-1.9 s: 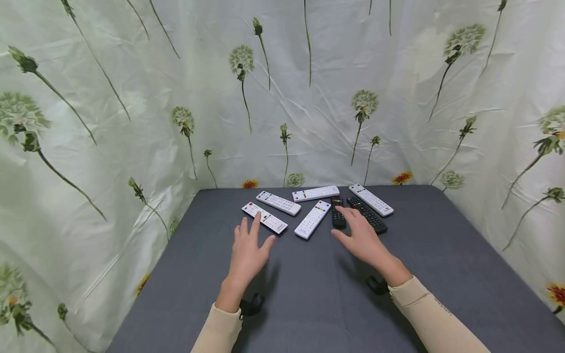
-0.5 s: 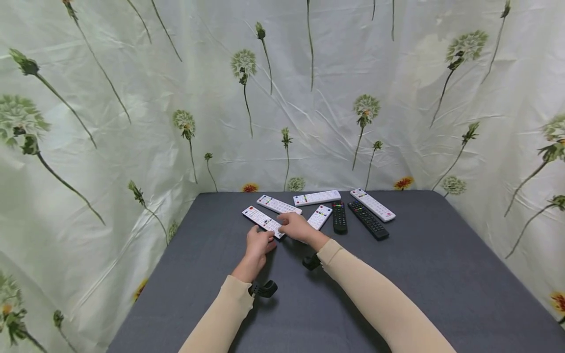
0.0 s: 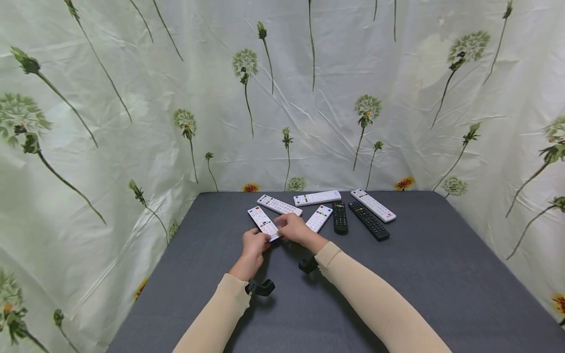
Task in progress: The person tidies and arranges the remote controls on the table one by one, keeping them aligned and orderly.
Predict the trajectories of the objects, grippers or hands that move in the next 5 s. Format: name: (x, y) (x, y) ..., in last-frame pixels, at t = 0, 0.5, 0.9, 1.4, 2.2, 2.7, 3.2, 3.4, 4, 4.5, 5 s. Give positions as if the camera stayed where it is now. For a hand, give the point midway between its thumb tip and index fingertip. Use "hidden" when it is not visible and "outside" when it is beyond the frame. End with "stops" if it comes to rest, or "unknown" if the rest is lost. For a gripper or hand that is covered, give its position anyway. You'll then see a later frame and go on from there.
white remote control: (265, 224) (262, 222) (251, 223) (235, 235) (229, 245) stops
left hand: (265, 235) (260, 235) (244, 237) (221, 250) (212, 259) (211, 259) (211, 259) (211, 259) (211, 259) (208, 254) (226, 226)
right hand: (274, 229) (269, 231) (255, 234) (235, 248) (227, 255) (226, 255) (226, 255) (226, 255) (227, 255) (233, 246) (261, 211)

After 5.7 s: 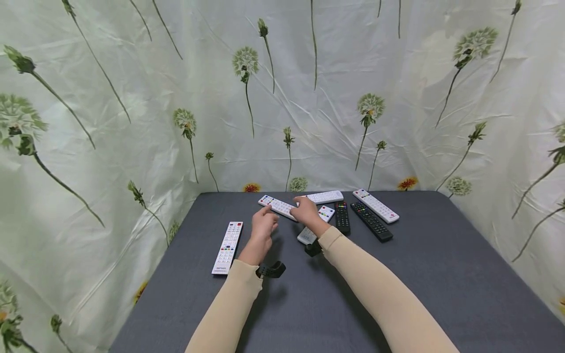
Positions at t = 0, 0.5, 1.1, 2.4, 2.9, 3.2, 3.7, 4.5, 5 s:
white remote control: (280, 207) (279, 208) (279, 211) (273, 210) (267, 217) (261, 225) (254, 236) (250, 245) (249, 245)
left hand: (272, 212) (276, 218) (279, 223) (268, 225) (258, 232) (252, 240) (244, 250) (241, 256) (238, 257)
right hand: (291, 205) (292, 211) (288, 217) (278, 219) (271, 224) (265, 232) (258, 245) (253, 254) (251, 256)

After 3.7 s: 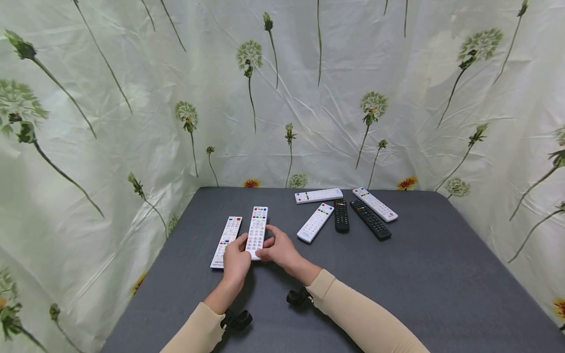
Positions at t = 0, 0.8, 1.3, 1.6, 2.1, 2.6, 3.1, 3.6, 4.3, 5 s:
white remote control: (257, 231) (253, 240) (251, 240) stops
left hand: (243, 245) (240, 252) (238, 252) (237, 253) (237, 253) (236, 254) (236, 244) (257, 230) (293, 222) (300, 232)
right hand: (258, 240) (253, 249) (251, 251) (251, 251) (251, 251) (250, 252) (255, 241) (276, 221) (316, 216) (313, 233)

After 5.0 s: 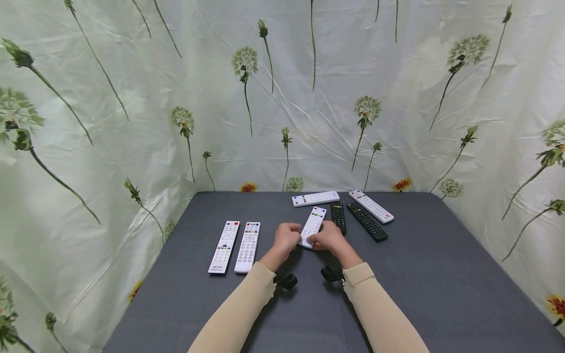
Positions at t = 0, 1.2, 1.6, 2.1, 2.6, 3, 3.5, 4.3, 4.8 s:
white remote control: (313, 227) (301, 227) (288, 233) (276, 240) (272, 245) (270, 247) (270, 246) (269, 248) (273, 254)
left hand: (298, 235) (289, 239) (275, 247) (266, 255) (263, 258) (263, 260) (263, 261) (262, 261) (260, 255)
right hand: (310, 236) (301, 234) (289, 240) (277, 249) (273, 254) (272, 255) (271, 256) (270, 256) (275, 249)

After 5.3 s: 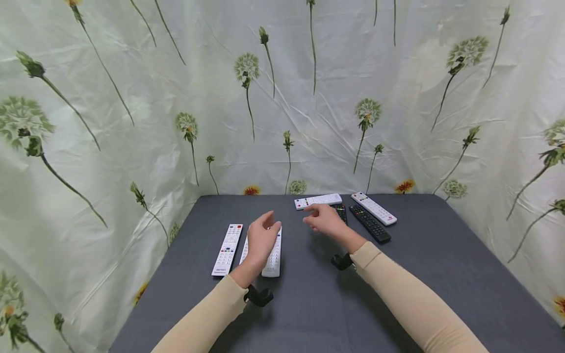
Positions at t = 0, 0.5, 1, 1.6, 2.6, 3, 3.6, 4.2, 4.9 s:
white remote control: (318, 200) (318, 200) (317, 201) (317, 201) (316, 195) (314, 197) (309, 206) (304, 219) (298, 239)
left hand: (274, 218) (281, 198) (288, 205) (293, 207) (291, 203) (287, 199) (283, 197) (285, 205) (286, 214)
right hand: (301, 216) (330, 189) (339, 192) (337, 196) (337, 191) (334, 196) (323, 213) (312, 230) (300, 247)

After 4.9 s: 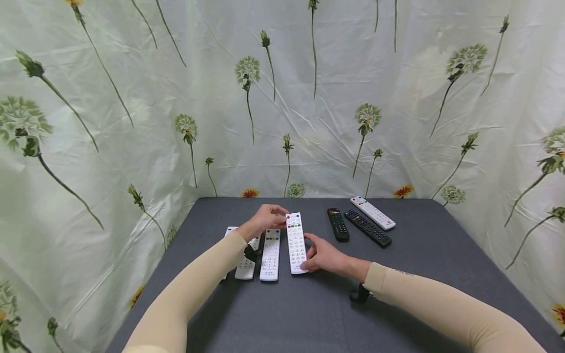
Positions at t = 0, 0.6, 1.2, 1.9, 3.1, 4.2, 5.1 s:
white remote control: (297, 242) (295, 251) (293, 252) stops
left hand: (285, 217) (285, 225) (285, 230) (287, 231) (290, 222) (319, 213) (309, 213)
right hand: (299, 251) (297, 256) (296, 259) (296, 260) (304, 256) (340, 230) (339, 235)

